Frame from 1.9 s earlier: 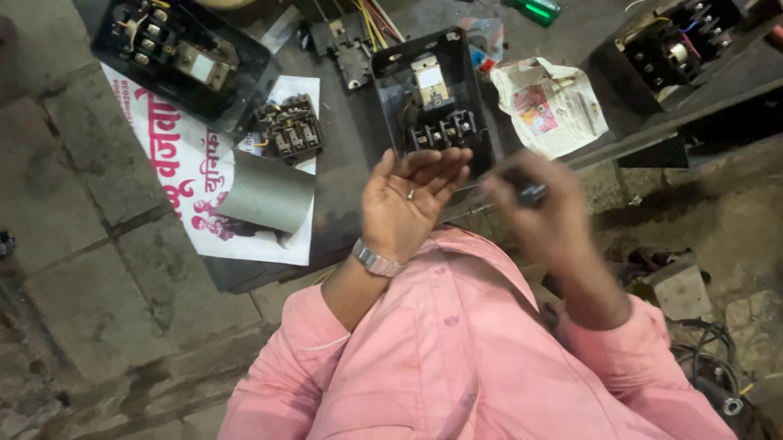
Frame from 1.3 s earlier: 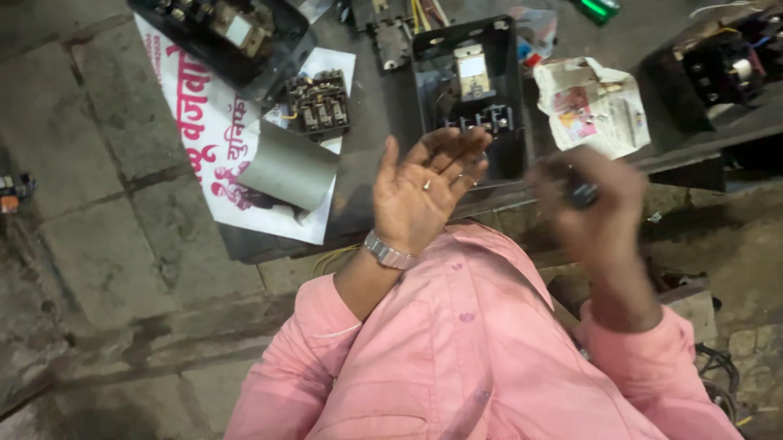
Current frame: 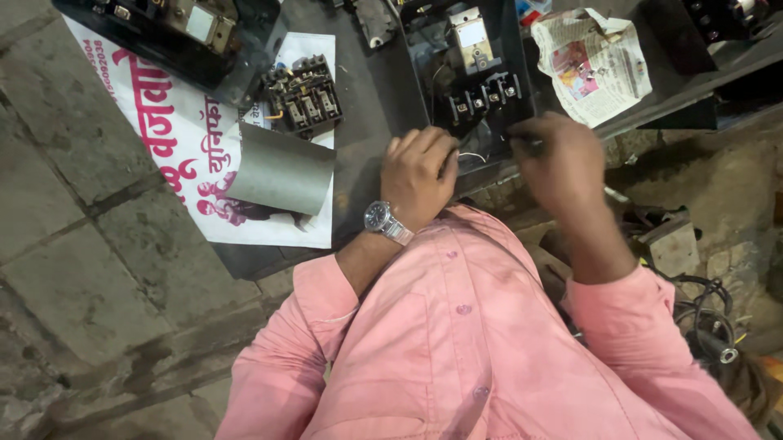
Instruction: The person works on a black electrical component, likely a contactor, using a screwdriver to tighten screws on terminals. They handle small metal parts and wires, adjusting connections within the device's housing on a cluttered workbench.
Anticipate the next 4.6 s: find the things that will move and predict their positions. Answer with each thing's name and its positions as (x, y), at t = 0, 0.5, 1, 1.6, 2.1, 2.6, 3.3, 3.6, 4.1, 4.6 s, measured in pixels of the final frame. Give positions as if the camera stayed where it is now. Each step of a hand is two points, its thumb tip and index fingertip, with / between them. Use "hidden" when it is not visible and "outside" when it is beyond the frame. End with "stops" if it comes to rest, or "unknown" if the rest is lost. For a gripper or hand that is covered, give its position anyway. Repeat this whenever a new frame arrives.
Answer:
green-handled screwdriver: (538, 149) (585, 136) (594, 125) (597, 128) (600, 119) (614, 118) (581, 119) (574, 129) (576, 120) (579, 139)
left hand: (456, 153)/(454, 146) (468, 179)/(455, 164) (454, 177)/(455, 157) (453, 178)/(454, 156) (454, 179)/(452, 156) (452, 177)/(452, 153) (446, 177)/(449, 154) (446, 175)/(448, 150) (446, 176)/(451, 152) (446, 175)/(441, 167)
right hand: (515, 140)/(516, 130) (506, 139)/(510, 139) (517, 149)/(520, 149) (521, 141)/(514, 138) (519, 150)/(513, 134) (517, 147)/(507, 131) (497, 147)/(484, 132) (498, 144)/(479, 125) (495, 149)/(494, 138) (501, 135)/(488, 118)

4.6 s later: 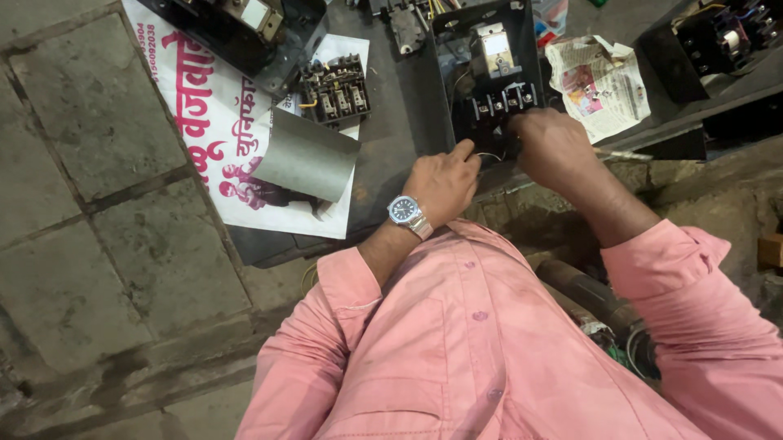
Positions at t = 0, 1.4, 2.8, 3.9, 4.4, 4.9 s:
black open contactor housing: (488, 83) (476, 87) outside (464, 125) (467, 109) (482, 93)
contactor mechanism with metal plate: (495, 53) (506, 47) (563, 34) (484, 86) (484, 74) (506, 47)
green-handled screwdriver: (599, 153) (541, 145) (498, 154) (568, 136) (558, 144) (506, 158)
left hand: (471, 179)/(468, 172) (460, 132)/(441, 137) (458, 94)/(458, 85) (433, 159)/(413, 126) (431, 143)/(414, 110) (434, 144)/(429, 124)
right hand: (525, 146)/(513, 130) (515, 131)/(520, 127) (494, 76)/(483, 73) (557, 144)/(543, 146) (528, 147)/(528, 138) (475, 152)/(477, 141)

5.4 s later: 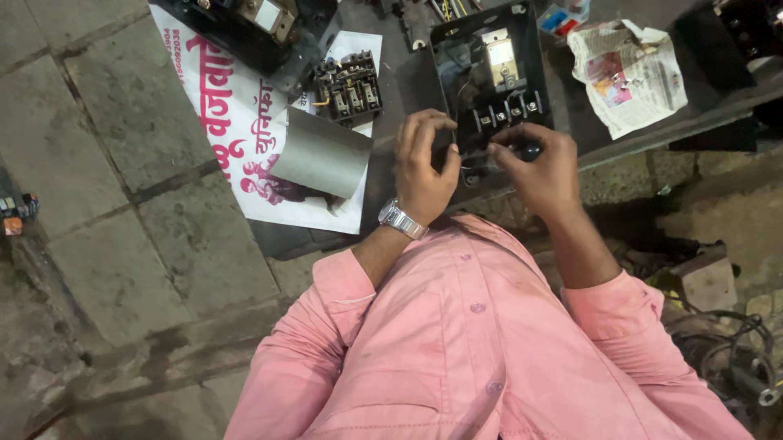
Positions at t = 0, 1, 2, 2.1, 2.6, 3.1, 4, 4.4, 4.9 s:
green-handled screwdriver: (527, 149) (512, 155) (518, 151) (544, 166) (600, 191) (514, 148) (475, 143) (472, 145) (465, 146)
left hand: (452, 148)/(449, 127) (449, 149)/(450, 127) (451, 153)/(454, 130) (454, 152)/(455, 131) (491, 209)/(494, 199) (436, 160)/(414, 102) (433, 160)/(418, 116) stops
right hand: (493, 146)/(496, 140) (493, 136)/(502, 133) (508, 140)/(514, 133) (536, 145)/(536, 134) (646, 188)/(719, 170) (495, 137)/(557, 126) (446, 140)/(513, 123) (445, 143)/(506, 124) (437, 142)/(476, 123)

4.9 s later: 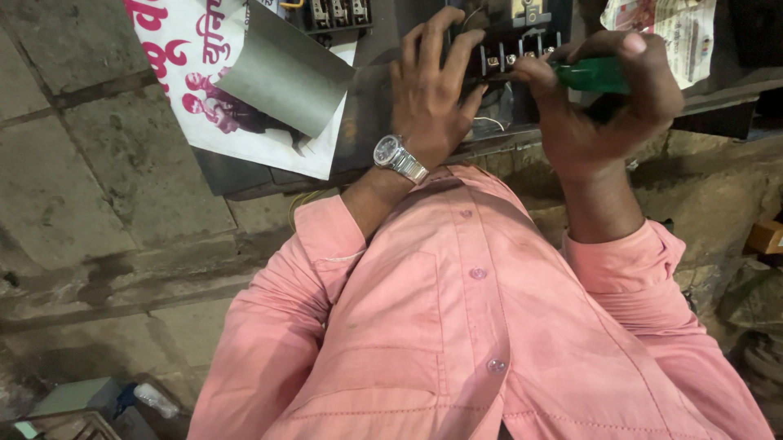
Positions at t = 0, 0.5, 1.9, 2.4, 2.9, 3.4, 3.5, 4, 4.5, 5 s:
black open contactor housing: (507, 56) (507, 56) (507, 56) (507, 56) (507, 56) (507, 56) (518, 32) (509, 27) (491, 79) (472, 113)
contactor mechanism with metal plate: (530, 11) (530, 11) (530, 11) (530, 11) (530, 11) (530, 11) outside outside (559, 47) (534, 122)
green-handled screwdriver: (569, 75) (553, 74) (549, 66) (553, 64) (558, 67) (558, 64) (571, 60) (782, 68) outside (602, 154)
left hand: (478, 92)/(477, 35) (476, 91)/(476, 40) (477, 88)/(479, 37) (476, 90)/(477, 35) (477, 91)/(480, 36) (472, 88)/(469, 7) (462, 86)/outside (441, 63)/(434, 26) (419, 52)/(419, 24) (444, 53)/(471, 43)
right hand: (527, 65)/(597, 42) (526, 72)/(604, 25) (554, 79)/(586, 27) (560, 73)/(591, 21) (569, 68)/(605, 16) (556, 68)/(600, 10) (555, 66)/outside outside outside (571, 155)/(571, 98)

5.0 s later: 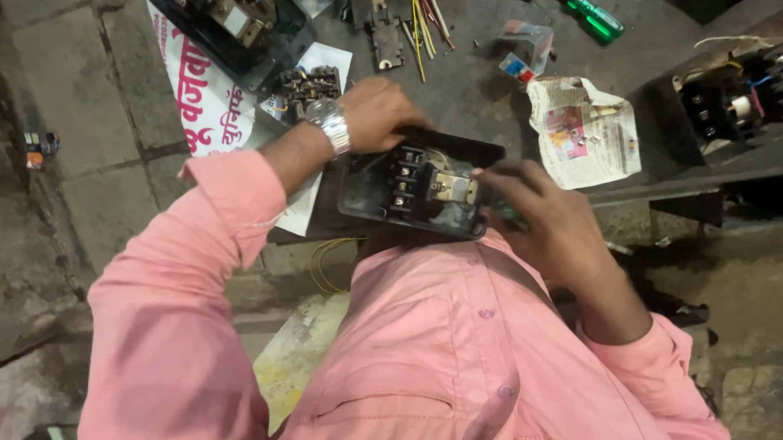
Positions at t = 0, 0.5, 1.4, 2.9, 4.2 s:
black open contactor housing: (420, 181) (423, 160) (427, 132) (459, 127) (459, 127)
contactor mechanism with metal plate: (450, 188) (429, 178) (495, 140) (502, 175) (507, 173)
green-handled screwdriver: (508, 216) (466, 191) (553, 166) (538, 183) (546, 171)
left hand: (405, 135)/(426, 128) (459, 98)/(474, 100) (397, 146)/(370, 120) (459, 150)/(445, 159) (473, 155)/(462, 156)
right hand: (487, 216)/(477, 172) (468, 194)/(434, 154) (515, 194)/(544, 114) (502, 214)/(516, 139) (509, 214)/(522, 139)

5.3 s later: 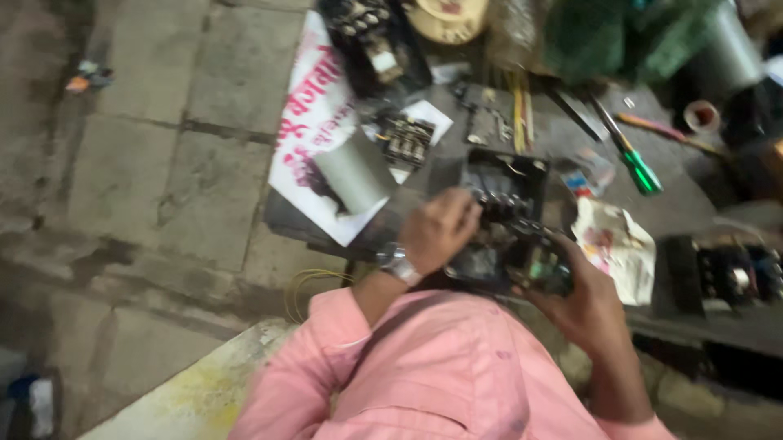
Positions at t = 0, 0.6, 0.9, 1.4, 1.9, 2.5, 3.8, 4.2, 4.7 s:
contactor mechanism with metal plate: (532, 254) (512, 242) (507, 232) (507, 232) (507, 232) (506, 240) (512, 241) (508, 237) (498, 236)
green-handled screwdriver: (551, 269) (517, 245) (535, 251) (534, 275) (557, 267) (556, 257) (551, 253) (643, 268) (628, 249)
left hand: (474, 210)/(467, 202) (439, 205)/(433, 203) (453, 218)/(458, 207) (494, 274)/(507, 252) (482, 262)/(510, 214) (483, 267)/(508, 220) (489, 268)/(510, 224) (508, 249)/(514, 222) (505, 270)/(506, 258)
right hand: (518, 293)/(550, 235) (501, 268)/(519, 211) (509, 267)/(537, 213) (500, 271)/(507, 260) (519, 255)/(525, 251) (517, 250)/(519, 243) (514, 239)/(527, 249) (619, 252)/(634, 245) (616, 249)/(628, 232)

